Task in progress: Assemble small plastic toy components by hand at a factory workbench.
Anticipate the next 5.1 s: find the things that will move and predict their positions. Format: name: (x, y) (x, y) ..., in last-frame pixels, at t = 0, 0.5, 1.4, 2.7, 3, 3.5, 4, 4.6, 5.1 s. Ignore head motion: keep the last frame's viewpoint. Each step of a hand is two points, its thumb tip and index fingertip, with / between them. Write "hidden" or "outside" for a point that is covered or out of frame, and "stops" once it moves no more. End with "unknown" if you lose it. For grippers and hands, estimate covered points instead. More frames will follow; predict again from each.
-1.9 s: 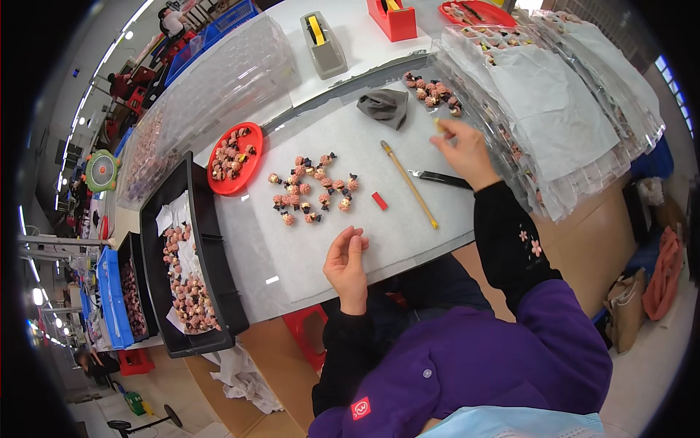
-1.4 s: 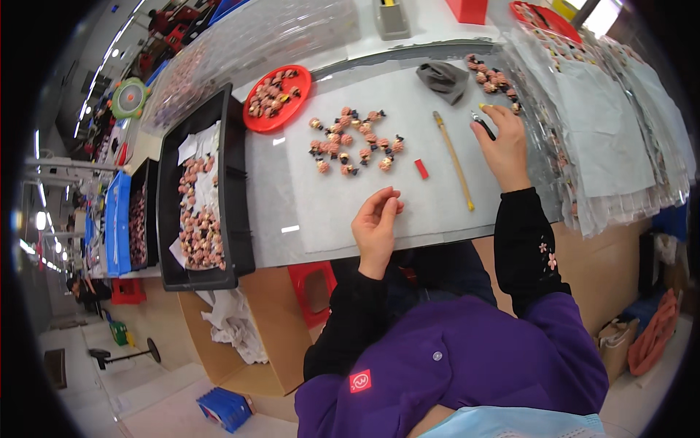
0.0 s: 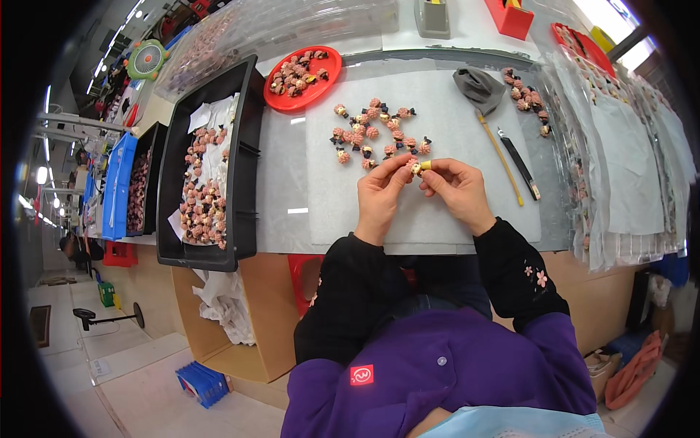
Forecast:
black craft knife: (518, 163) (518, 163) (518, 163) (518, 163) (509, 147) (478, 128) (491, 185) stops
small pink-haired toy figurine: (416, 169) (417, 170) (417, 169) (413, 167) (409, 164) (415, 166) (415, 167) (401, 174) (409, 170)
left hand: (407, 170)/(406, 154) (404, 167)/(407, 155) (409, 173)/(412, 155) (411, 170)/(414, 152) (411, 173)/(414, 157) (412, 172)/(417, 157) (412, 170)/(417, 158) (414, 172)/(416, 160) (365, 165)/(369, 149)
right hand: (427, 175)/(422, 166) (426, 180)/(427, 157) (427, 181)/(432, 153) (465, 153)/(472, 136) (508, 146)/(513, 129) (490, 135)/(487, 117) (428, 172)/(433, 163) (429, 176)/(430, 159) (435, 165)/(438, 151)

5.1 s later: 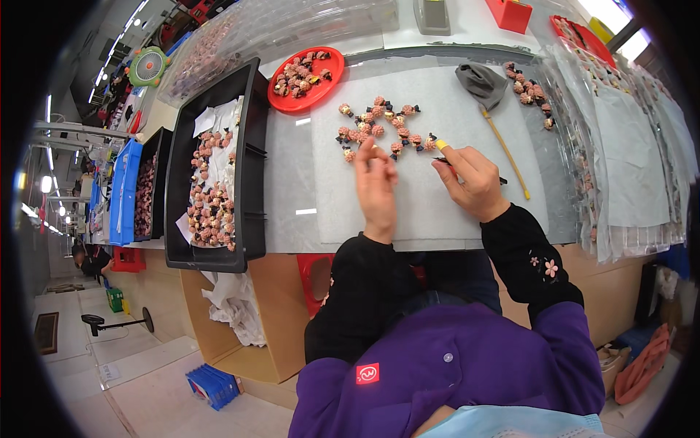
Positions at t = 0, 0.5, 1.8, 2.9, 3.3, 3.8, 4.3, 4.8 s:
small pink-haired toy figurine: (415, 167) (423, 163) (427, 165) stops
left hand: (372, 164)/(375, 148) (422, 173)/(421, 154) (422, 175)/(423, 158) stops
right hand: (441, 162)/(444, 147) (437, 168)/(442, 160) stops

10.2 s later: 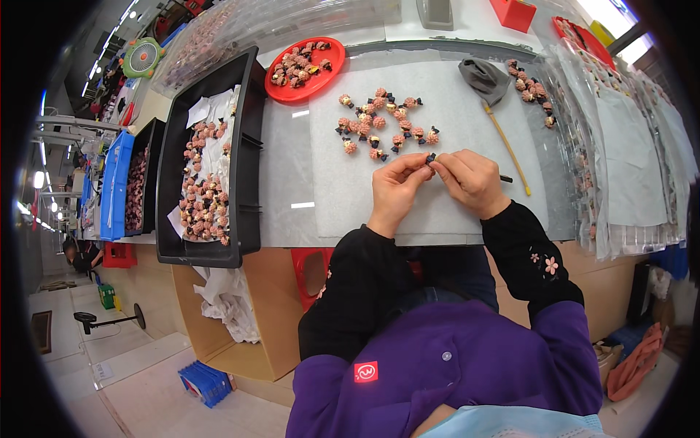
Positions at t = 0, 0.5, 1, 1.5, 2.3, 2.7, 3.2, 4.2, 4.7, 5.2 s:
black craft knife: (504, 178) (513, 181) (519, 141) (524, 166) stops
small pink-haired toy figurine: (430, 160) (422, 159) (427, 158) (435, 145) (446, 123) (450, 128) (451, 127) (443, 123) (430, 111) (436, 124)
small piece of yellow tape: hidden hidden hidden hidden hidden hidden hidden (423, 21) (445, 79) (441, 122)
left hand: (426, 170)/(428, 156) (419, 163)/(420, 150) (422, 161)/(425, 148) (426, 167)/(429, 155) (442, 130)/(442, 115) (446, 138)/(447, 124) (447, 138)/(448, 122) (440, 131)/(440, 114) (431, 122)/(427, 104) (435, 132)/(436, 117)
right hand: (437, 164)/(444, 161) (449, 165)/(452, 156) (511, 135)/(514, 120) (428, 156)/(429, 147) (459, 9)/(463, 13) outside/(448, 4) outside (427, 22)/(433, 20) (451, 73)/(453, 66) (446, 123)/(456, 107)

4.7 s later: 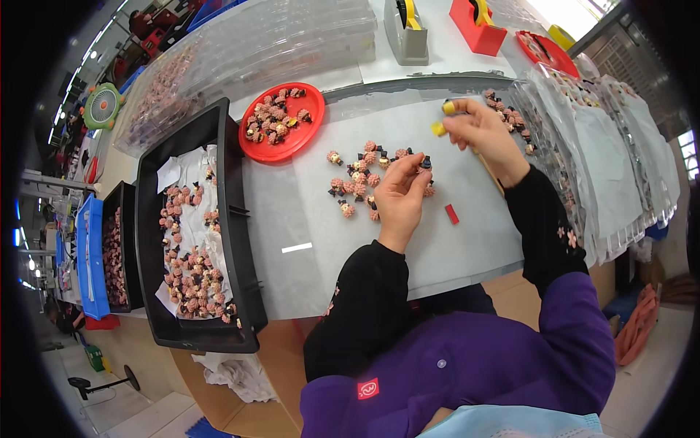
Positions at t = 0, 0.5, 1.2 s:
small pink-haired toy figurine: (425, 164) (433, 177) hidden
small piece of yellow tape: (439, 129) (438, 175) hidden
left hand: (427, 175)/(422, 157) (432, 184)/(432, 169) (427, 184)/(435, 173)
right hand: (447, 124)/(445, 112) (444, 176)/(451, 156) (439, 178)/(439, 165)

